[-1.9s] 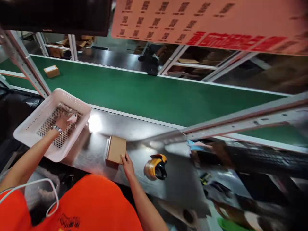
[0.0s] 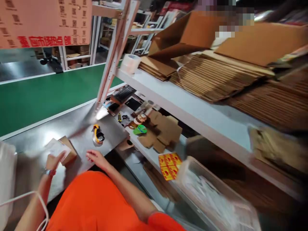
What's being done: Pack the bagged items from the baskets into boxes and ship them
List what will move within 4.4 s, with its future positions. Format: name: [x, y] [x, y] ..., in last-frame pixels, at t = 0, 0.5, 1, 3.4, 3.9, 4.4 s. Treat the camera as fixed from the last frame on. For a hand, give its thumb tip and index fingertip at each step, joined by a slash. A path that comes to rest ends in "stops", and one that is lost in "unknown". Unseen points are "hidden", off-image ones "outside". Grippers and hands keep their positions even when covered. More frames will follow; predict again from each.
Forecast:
white shipping label: hidden [88, 150] [102, 154] [117, 160] [69, 154] [62, 151]
right hand: [86, 154]/[85, 153] [98, 154]/[95, 157] [113, 159]/[109, 161] [111, 163]/[106, 165] [73, 156]/[77, 157] [70, 155]/[73, 157]

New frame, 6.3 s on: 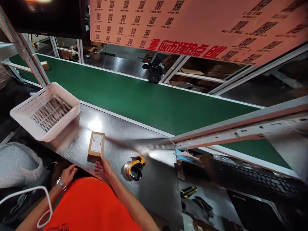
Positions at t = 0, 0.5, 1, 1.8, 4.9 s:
small closed cardboard box: [96, 146] [102, 117] [108, 89] stops
white shipping label: [97, 143] [103, 113] [108, 87] stops
white plastic basket: [46, 111] [46, 111] [45, 115] [107, 115] hidden
oblong brown cardboard box: hidden hidden hidden [46, 113] [90, 139]
left hand: [78, 170]/[78, 167] [64, 159]/[63, 155] [41, 133]/[36, 131] [80, 134]/[77, 117] [79, 139]/[79, 141]

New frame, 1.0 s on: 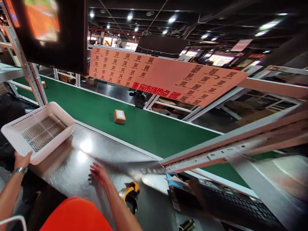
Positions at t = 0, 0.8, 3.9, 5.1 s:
white plastic basket: [39, 132] [102, 137] hidden hidden
oblong brown cardboard box: hidden [43, 130] [85, 161] [93, 174]
left hand: [30, 151]/[25, 149] [74, 155]/[74, 137] [72, 160]/[72, 162] [90, 182]/[85, 168]
right hand: [93, 166]/[94, 163] [104, 172]/[101, 164] [109, 175]/[114, 167] [97, 174]/[97, 173]

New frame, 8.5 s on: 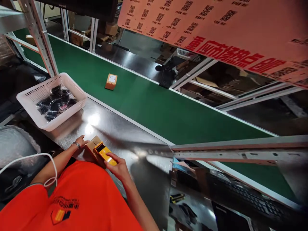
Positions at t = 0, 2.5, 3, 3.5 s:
white plastic basket: [52, 101] [61, 110] [64, 114] [68, 118]
oblong brown cardboard box: [97, 150] [88, 142] stops
large bunch of bagged black items: [55, 103] [55, 103] [60, 122] [59, 127]
left hand: [90, 138]/[88, 140] [74, 133]/[75, 129] unknown
right hand: [104, 162]/[104, 155] [85, 119]/[89, 109] [65, 128]/[64, 108] [70, 126]/[66, 124]

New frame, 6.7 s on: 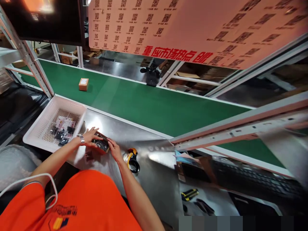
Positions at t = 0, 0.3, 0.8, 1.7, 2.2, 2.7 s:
large bunch of bagged black items: [101, 144] [99, 141] [96, 140] [101, 142] [101, 142] [98, 144]
small bunch of bagged black items: [63, 134] [63, 134] [63, 134] [65, 134] [66, 134] [90, 132]
left hand: [96, 147]/[102, 139] [90, 145]/[92, 139] [87, 162]/[90, 162] unknown
right hand: [108, 142]/[106, 140] [108, 142]/[106, 139] [101, 146]/[96, 146] [111, 143]/[112, 139] [111, 143]/[111, 140] [108, 143]/[107, 140]

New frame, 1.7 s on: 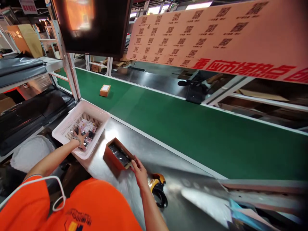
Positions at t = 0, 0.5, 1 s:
small bunch of bagged black items: [85, 137] [86, 137] [111, 141]

